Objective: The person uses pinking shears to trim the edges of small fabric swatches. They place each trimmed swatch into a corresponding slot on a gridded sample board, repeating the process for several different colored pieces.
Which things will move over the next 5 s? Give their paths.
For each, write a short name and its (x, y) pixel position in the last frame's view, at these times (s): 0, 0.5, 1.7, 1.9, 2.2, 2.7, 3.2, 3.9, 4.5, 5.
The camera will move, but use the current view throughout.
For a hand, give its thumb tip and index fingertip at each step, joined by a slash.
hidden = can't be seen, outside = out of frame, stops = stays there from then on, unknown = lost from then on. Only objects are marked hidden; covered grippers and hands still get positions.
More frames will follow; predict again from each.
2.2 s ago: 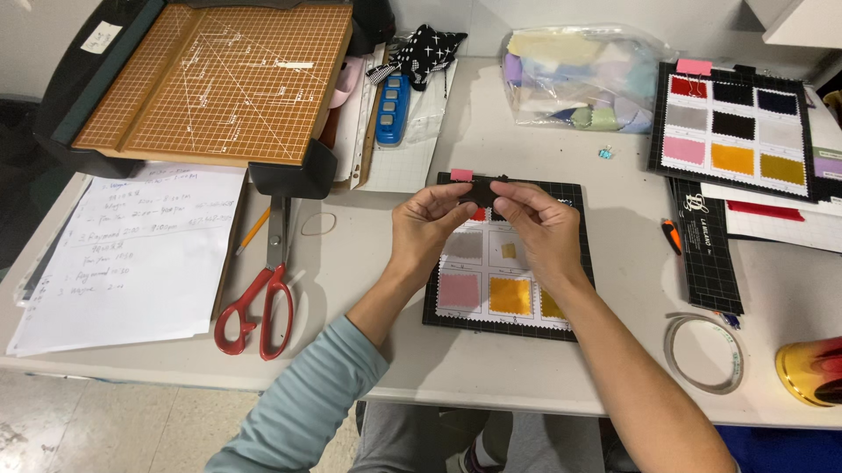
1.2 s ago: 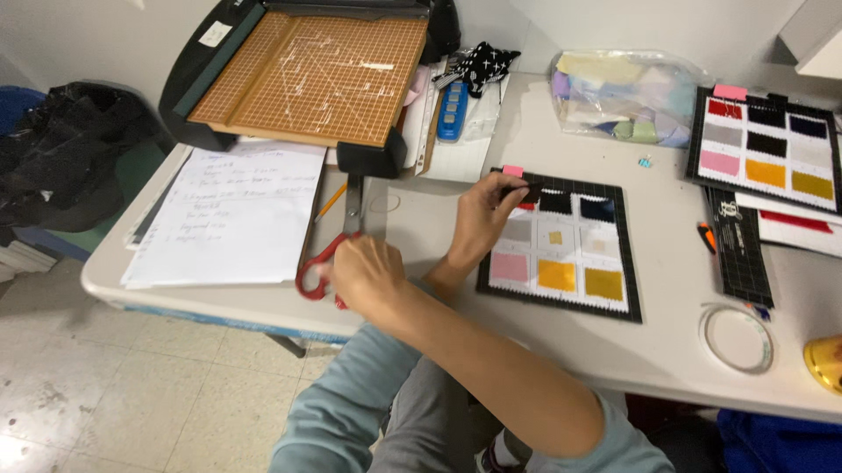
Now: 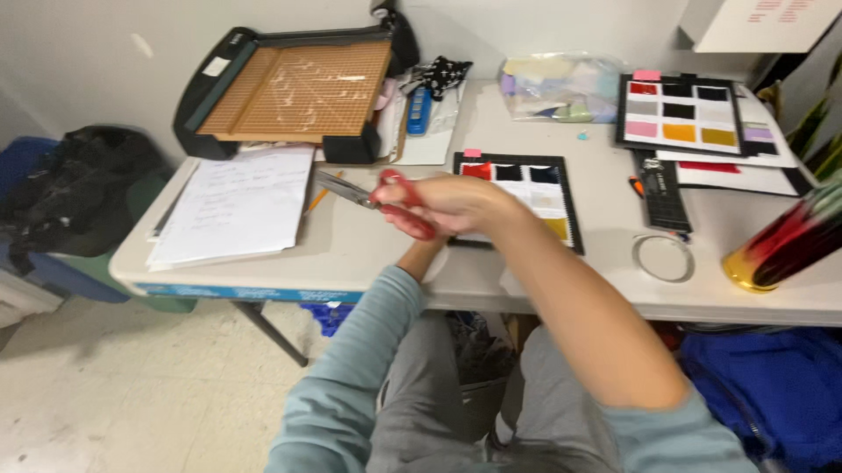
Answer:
red-handled pinking shears: (378, 202) (589, 136) (560, 143) stops
dark brown fabric swatch: (490, 152) (501, 132) (527, 74) (525, 76) stops
left hand: (474, 186)/(464, 182) (510, 139)/(499, 129) (528, 65)/(525, 75) stops
right hand: (372, 193)/(386, 213) (579, 160)/(579, 171) (565, 171)/(550, 177) (561, 169)/(550, 176) (556, 174)/(549, 178) (555, 177)/(548, 183) (556, 174)/(549, 181) (558, 171)/(548, 180) (555, 180)/(550, 184) (553, 179)/(552, 182)

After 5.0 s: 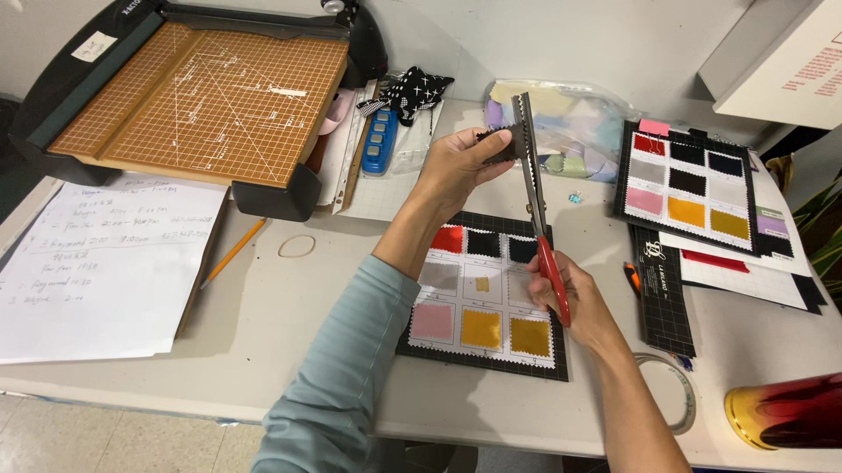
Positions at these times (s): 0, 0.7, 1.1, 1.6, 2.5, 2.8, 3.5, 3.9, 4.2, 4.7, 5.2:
red-handled pinking shears: (539, 229) (541, 228) (565, 212) (575, 233) stops
dark brown fabric swatch: (501, 145) (501, 144) (509, 142) (510, 165) (493, 238) (504, 241) (490, 261) (501, 260) (511, 244) (522, 243) (512, 249)
left hand: (514, 130)/(510, 140) (515, 130)/(511, 139) (510, 132)/(512, 140) (492, 139)/(507, 162) (494, 237)/(496, 234) (500, 244)/(501, 236) (479, 251)/(480, 248) (467, 257)/(471, 246) (473, 276)/(470, 257) (435, 255)/(441, 244) (435, 273)/(443, 257)
right hand: (528, 281)/(527, 274) (528, 278)/(528, 275) (542, 264)/(550, 253) (563, 283)/(583, 265) (573, 262)/(583, 243) (502, 250)/(520, 235) (507, 261)/(511, 256) (519, 261)/(512, 252) (526, 248)/(522, 236) (536, 246)/(535, 233) (526, 248)/(523, 237)

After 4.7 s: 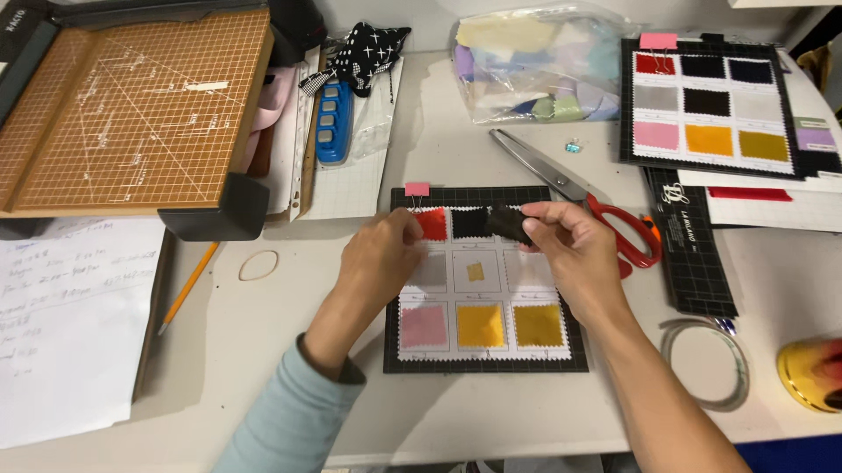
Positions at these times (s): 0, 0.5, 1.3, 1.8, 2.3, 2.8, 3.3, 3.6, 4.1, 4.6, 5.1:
dark brown fabric swatch: (509, 223) (498, 232) (512, 222) (509, 225) (510, 224) (512, 224) (475, 269) (471, 273) (470, 273) (473, 273) (481, 239)
left hand: (412, 252)/(416, 238) (416, 272)/(422, 252) (412, 278)/(416, 258) (431, 272)/(453, 266) (398, 229)/(417, 209) (415, 269)/(428, 255) (422, 265)/(427, 254) (427, 265)/(431, 259) (441, 271)/(443, 260) (452, 276)/(452, 264) (469, 266)/(436, 230)
right hand: (526, 225)/(523, 209) (514, 229)/(509, 216) (529, 219)/(529, 203) (527, 222)/(526, 207) (526, 221)/(525, 205) (530, 222)/(530, 205) (489, 270)/(481, 253) (487, 273)/(475, 255) (484, 273)/(475, 257) (483, 272)/(473, 256) (500, 239)/(505, 215)

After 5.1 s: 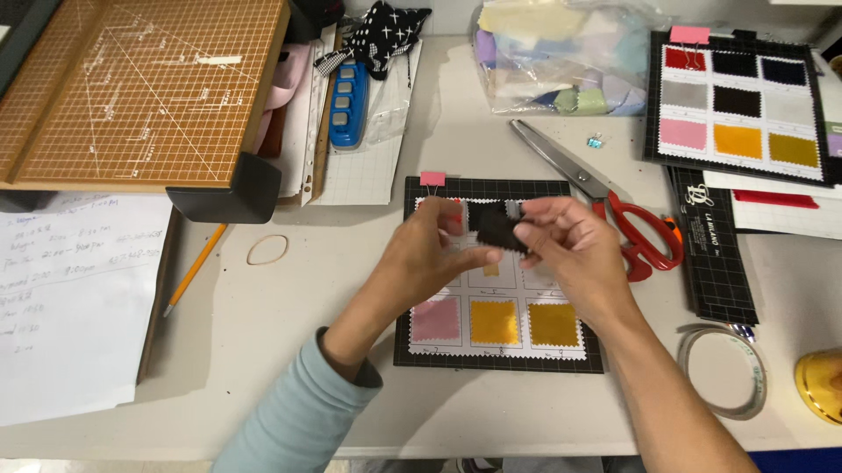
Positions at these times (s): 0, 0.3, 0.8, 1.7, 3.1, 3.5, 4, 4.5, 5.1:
red-handled pinking shears: (600, 192) (600, 192) (600, 192) (598, 191) (588, 154) (550, 178) stops
dark brown fabric swatch: (501, 231) (510, 215) (508, 228) (455, 183) (495, 80) (516, 80) stops
left hand: (490, 259)/(455, 219) (503, 217)/(498, 219) (507, 221)/(504, 222) (448, 174)/(452, 182) (489, 60)/(489, 67) (504, 61)/(504, 81) stops
right hand: (521, 232)/(527, 207) (530, 216)/(541, 195) (518, 219)/(529, 193) (609, 237)/(623, 213) (580, 237)/(555, 195) (560, 277)/(524, 223) (563, 278)/(529, 229) (557, 271)/(528, 228) (546, 266)/(530, 232)

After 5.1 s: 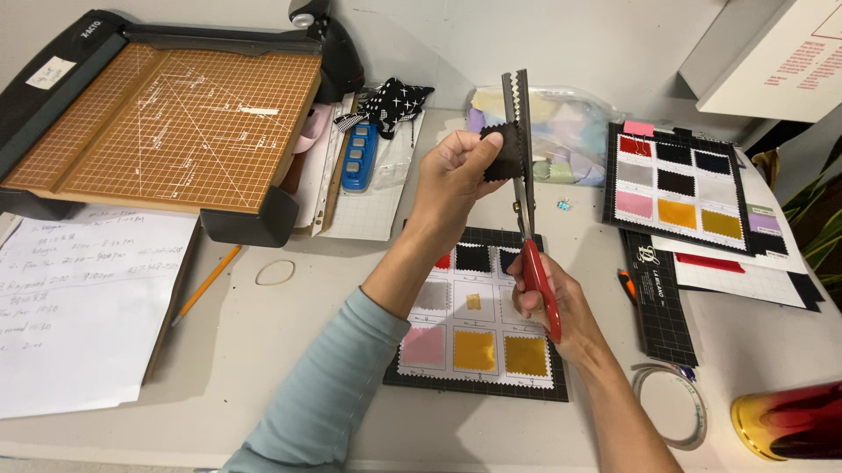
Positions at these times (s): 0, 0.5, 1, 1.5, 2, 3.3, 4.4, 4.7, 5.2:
red-handled pinking shears: (526, 227) (527, 227) (526, 226) (526, 226) (528, 227) (563, 246) stops
dark brown fabric swatch: (501, 151) (503, 151) (502, 151) (502, 151) (505, 151) (481, 232) (500, 263) (480, 285) (479, 295)
left hand: (496, 137)/(495, 148) (496, 135)/(494, 146) (494, 136)/(493, 148) (494, 137)/(493, 147) (498, 137)/(499, 148) (465, 225)/(472, 232) (465, 241)/(470, 242) (466, 284)/(459, 271) (445, 286)/(451, 269)
right hand: (522, 298)/(510, 273) (520, 298)/(508, 275) (516, 298)/(510, 275) (520, 299)/(507, 273) (544, 304)/(506, 267) (566, 305)/(586, 267) (514, 269)/(531, 256) (497, 286)/(505, 278) (491, 303)/(483, 288)

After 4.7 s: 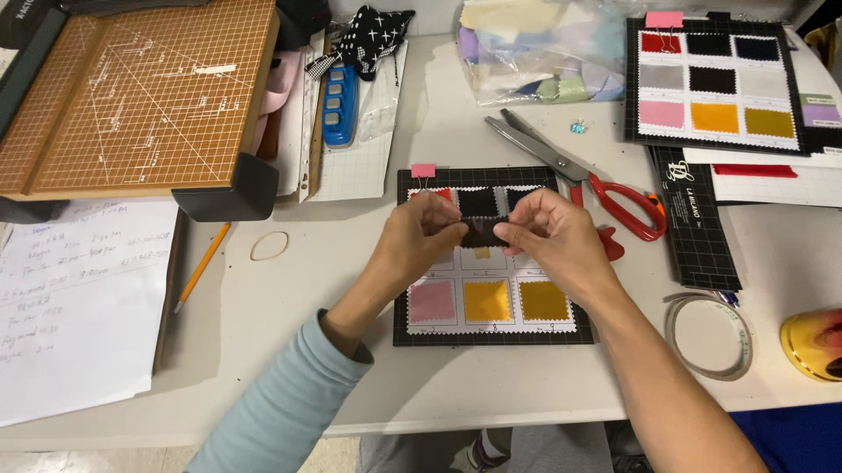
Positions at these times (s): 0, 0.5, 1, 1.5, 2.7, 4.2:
dark brown fabric swatch: (483, 233) (482, 244) stops
left hand: (466, 233)/(458, 220) (444, 238)/(449, 219) (438, 272)/(449, 251) (459, 286)/(466, 254) stops
right hand: (501, 231)/(510, 221) (496, 251)/(486, 235) (492, 251)/(482, 240) (493, 251)/(483, 238) (509, 233)/(502, 217) (506, 244)/(501, 243)

